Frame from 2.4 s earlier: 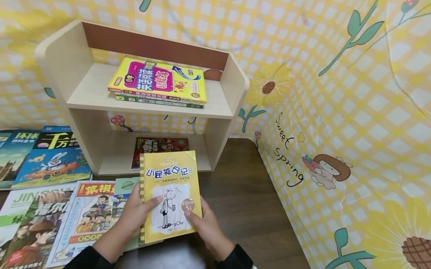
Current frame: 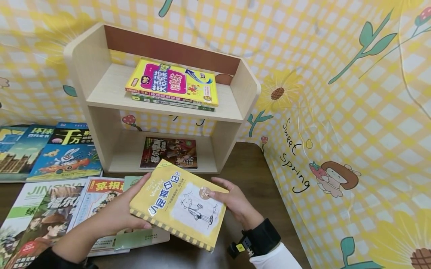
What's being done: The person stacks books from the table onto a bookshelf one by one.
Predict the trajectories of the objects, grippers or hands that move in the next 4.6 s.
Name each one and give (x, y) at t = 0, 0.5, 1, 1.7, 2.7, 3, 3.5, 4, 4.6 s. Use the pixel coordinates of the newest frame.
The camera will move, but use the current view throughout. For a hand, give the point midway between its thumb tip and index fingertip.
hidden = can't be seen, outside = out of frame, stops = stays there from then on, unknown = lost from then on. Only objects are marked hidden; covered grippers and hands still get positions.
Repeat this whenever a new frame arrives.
yellow Diary of a Wimpy Kid book: (180, 204) (178, 200) (172, 193) (155, 183) (163, 165) (165, 165) (168, 162) (169, 156) (169, 152)
left hand: (145, 195) (145, 193) (139, 191) (123, 190) (141, 170) (143, 170) (148, 169) (147, 161) (147, 158)
right hand: (203, 185) (206, 177) (203, 175) (175, 189) (178, 171) (179, 170) (184, 171) (184, 166) (184, 160)

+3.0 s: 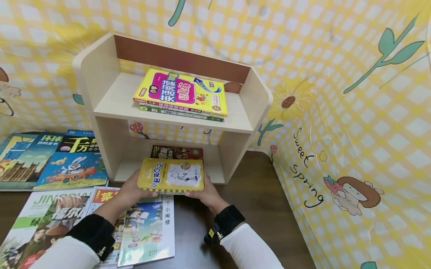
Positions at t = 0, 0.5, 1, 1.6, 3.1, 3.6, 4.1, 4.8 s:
yellow Diary of a Wimpy Kid book: (172, 175) (174, 172) (176, 165) (176, 161) stops
left hand: (149, 179) (154, 179) (154, 169) (154, 167) (142, 173) (129, 201) (133, 214) (135, 216)
right hand: (186, 180) (191, 180) (190, 175) (191, 169) (192, 173) (190, 195) (191, 216) (195, 224)

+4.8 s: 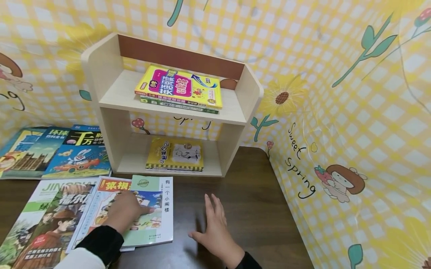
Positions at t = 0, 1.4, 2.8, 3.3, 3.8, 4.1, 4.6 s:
pale green and white picture book: (149, 209) (169, 201) (182, 200) (180, 201) (180, 208) (180, 208) (176, 209)
left hand: (136, 205) (157, 190) (152, 189) (145, 183) (148, 192) (149, 192) (144, 193)
right hand: (191, 211) (185, 195) (195, 187) (193, 185) (189, 189) stops

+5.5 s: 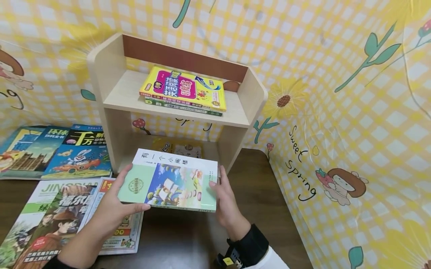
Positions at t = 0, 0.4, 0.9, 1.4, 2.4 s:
pale green and white picture book: (170, 180) (169, 175) (175, 156) (182, 121) (185, 100)
left hand: (135, 181) (131, 178) (138, 160) (146, 120) (152, 99)
right hand: (210, 173) (203, 182) (209, 164) (214, 129) (212, 111)

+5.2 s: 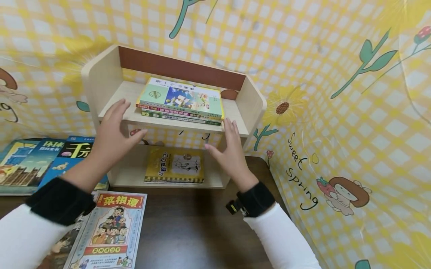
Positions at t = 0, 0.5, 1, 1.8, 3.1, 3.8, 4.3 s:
light blue cartoon book with red title banner: (112, 230) (112, 230) (112, 230) hidden (170, 211) (177, 217) (183, 224)

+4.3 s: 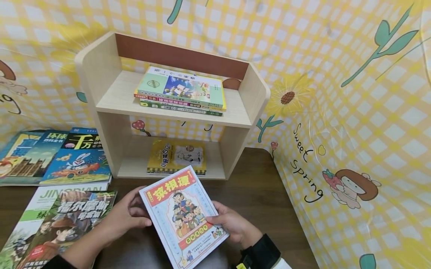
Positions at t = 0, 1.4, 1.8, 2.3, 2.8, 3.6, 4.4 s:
light blue cartoon book with red title banner: (184, 217) (180, 213) (174, 200) (164, 182) (167, 182) (174, 181) (176, 177)
left hand: (144, 201) (143, 203) (138, 196) (131, 187) (134, 186) (147, 182) (152, 178)
right hand: (196, 209) (196, 194) (203, 178) (198, 189) (191, 189) (190, 188) (192, 183)

